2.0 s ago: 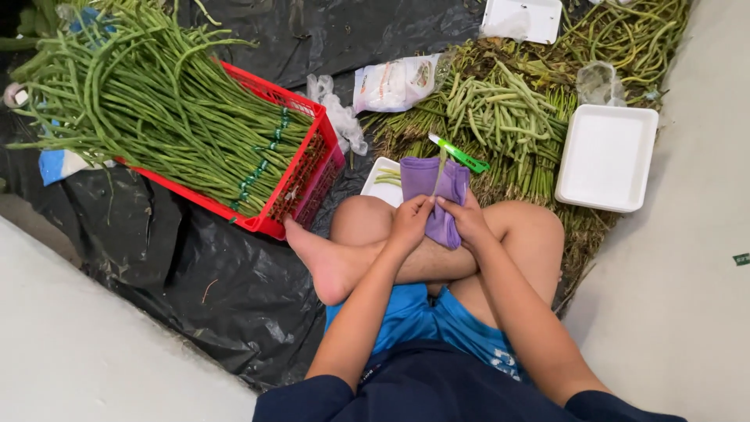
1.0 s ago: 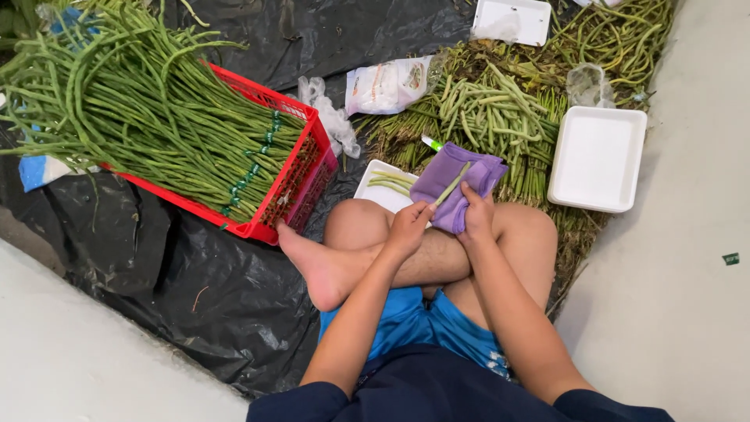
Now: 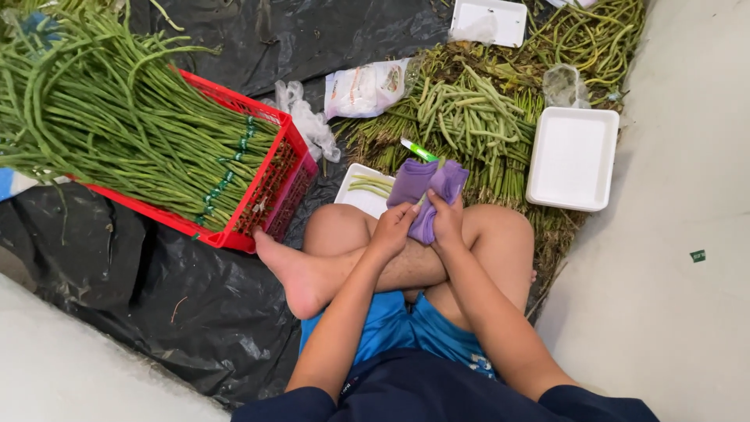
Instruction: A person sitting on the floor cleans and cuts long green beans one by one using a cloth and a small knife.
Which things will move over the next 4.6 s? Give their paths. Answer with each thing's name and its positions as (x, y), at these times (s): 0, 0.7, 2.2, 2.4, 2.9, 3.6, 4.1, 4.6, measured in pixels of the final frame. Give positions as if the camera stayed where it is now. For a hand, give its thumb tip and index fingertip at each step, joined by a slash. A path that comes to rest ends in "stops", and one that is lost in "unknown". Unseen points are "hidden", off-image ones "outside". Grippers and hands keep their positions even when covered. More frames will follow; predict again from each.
purple cloth: (427, 191) (428, 186) (402, 190) (411, 190) (437, 183) (402, 192) (419, 187) (438, 177)
short green bean piece: (430, 184) (406, 178) (405, 173) (413, 177) (431, 190) (402, 176) (419, 183) (418, 179)
left hand: (417, 206)/(418, 222) (392, 203)/(399, 219) (402, 196)/(406, 210) (408, 202)/(410, 215) (418, 208)/(417, 223) (402, 200)/(403, 217) (410, 205)/(408, 224) (408, 203)/(409, 220)
right hand: (425, 191)/(439, 179) (433, 182)/(436, 176) (410, 192)/(418, 181) (414, 192)/(423, 181) (439, 178)/(449, 171) (404, 200)/(415, 177) (415, 189)/(438, 169) (439, 176)/(452, 167)

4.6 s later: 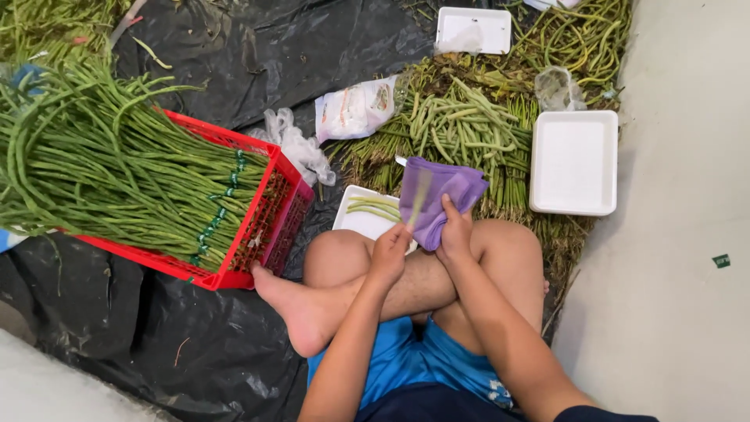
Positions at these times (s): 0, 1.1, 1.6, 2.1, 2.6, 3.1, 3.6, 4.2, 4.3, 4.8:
purple cloth: (439, 197) (448, 196) (399, 212) (424, 202) (405, 208) (433, 201) (446, 195) (400, 208) (406, 207) (444, 193)
short green bean piece: (418, 202) (433, 214) (399, 198) (423, 207) (406, 194) (429, 216) (436, 214) (405, 192) (411, 195) (435, 210)
left hand: (411, 228)/(413, 245) (421, 236)/(417, 255) (405, 225)/(410, 241) (419, 229)/(416, 246) (406, 221)/(405, 238) (423, 233)/(417, 250) (423, 237)/(418, 254) (409, 219)/(408, 235) (413, 223)/(412, 240) (423, 234)/(418, 250)
right hand: (440, 197)/(453, 186) (443, 197)/(472, 184) (398, 221)/(415, 186) (421, 207)/(442, 185) (411, 207)/(416, 199) (435, 199)/(448, 186) (449, 192)/(465, 182) (404, 216)/(414, 196) (407, 212)/(419, 191) (445, 189)/(464, 179)

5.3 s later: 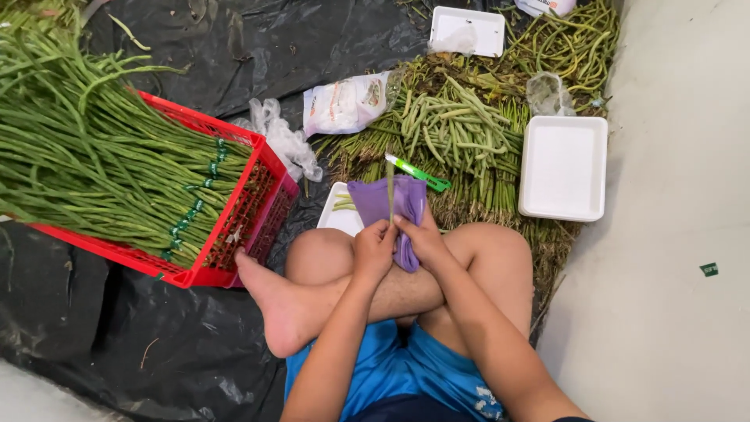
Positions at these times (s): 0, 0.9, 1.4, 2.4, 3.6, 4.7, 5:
purple cloth: (390, 209) (447, 190) (470, 187) (377, 206) (430, 198) (478, 251) (532, 300)
short green bean piece: (390, 192) (430, 212) (405, 197) hidden (417, 212) (447, 264) (469, 313)
left hand: (395, 222)/(399, 237) (416, 232)/(414, 245) (394, 223)/(397, 239) (386, 221)/(380, 222) (419, 213)/(417, 205) (440, 273)/(441, 267) (440, 294)/(439, 275)
right hand: (393, 218)/(405, 193) (446, 190)/(469, 179) (471, 183)/(496, 179) (388, 232)/(385, 188) (425, 198)/(445, 187) (467, 255)/(493, 232) (515, 300)/(545, 273)

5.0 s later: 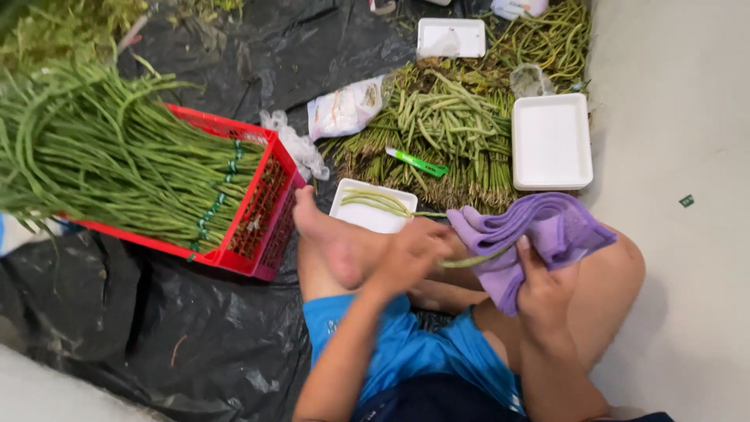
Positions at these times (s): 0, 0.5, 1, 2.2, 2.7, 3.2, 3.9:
purple cloth: (530, 240) (539, 247) (518, 264) (463, 230) (449, 220) (418, 205) (417, 206)
short green bean piece: (476, 259) (486, 263) (465, 281) (432, 250) (423, 239) (401, 214) (407, 212)
left hand: (448, 250)/(446, 234) (292, 213)/(289, 201) (302, 196)/(292, 185) (296, 189)/(286, 177) (308, 179)/(300, 177) (392, 219)/(387, 223) (399, 218)/(394, 222)
right hand: (515, 242)/(538, 215) (532, 247)/(566, 221) (507, 263)/(537, 238) (457, 232)/(481, 209) (449, 221)/(469, 204) (414, 205)/(434, 188) (415, 203)/(425, 194)

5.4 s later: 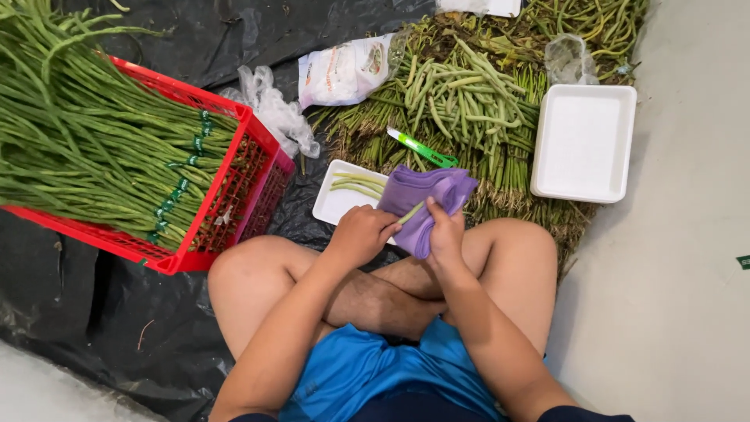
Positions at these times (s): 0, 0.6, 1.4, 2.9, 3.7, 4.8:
purple cloth: (427, 203) (402, 216) (418, 217) (468, 201) stops
short green bean piece: (410, 213) (401, 203) (404, 225) (369, 200) (364, 198) (357, 195)
left hand: (398, 225)/(395, 229) (384, 225)/(382, 225) (395, 233)/(386, 236) (368, 197)/(372, 204) (370, 201)/(369, 208) (383, 202)/(375, 199)
right hand: (425, 201)/(439, 189) (407, 213)/(414, 202) (419, 213)/(433, 202) (482, 194)/(487, 189) (483, 191)/(489, 187) (475, 193)/(483, 186)

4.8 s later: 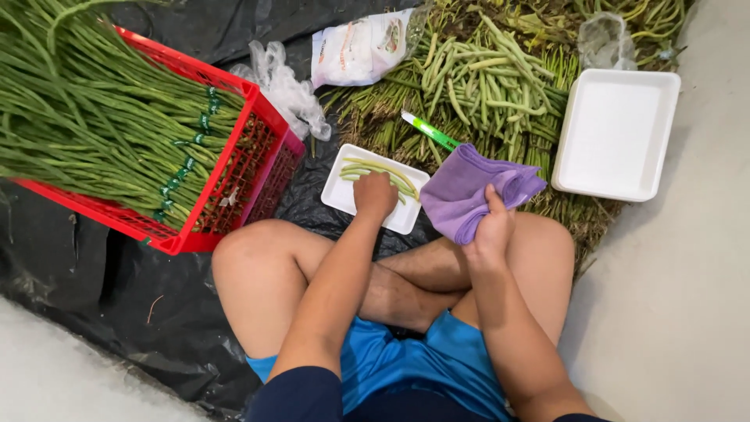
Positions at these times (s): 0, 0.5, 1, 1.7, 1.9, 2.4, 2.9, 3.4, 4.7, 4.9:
purple cloth: (477, 191) (466, 196) (465, 196) (453, 197) (431, 204) (425, 201) (430, 196) (390, 300) (396, 295) (396, 295)
left hand: (392, 187)/(384, 183) (395, 192)/(388, 185) (405, 188)/(387, 165) (408, 186)/(390, 158) (398, 185)/(392, 156) (393, 175)/(388, 147) (396, 184)/(393, 171) (357, 292)/(345, 263) (404, 189)/(399, 176) (400, 198)/(396, 184)
right hand: (490, 183)/(499, 175) (479, 188)/(490, 178) (477, 188)/(489, 178) (462, 187)/(471, 177) (441, 193)/(446, 181) (450, 194)/(447, 186) (458, 189)/(451, 183) (426, 296)/(425, 284) (408, 239)/(398, 237) (414, 225)/(406, 219)

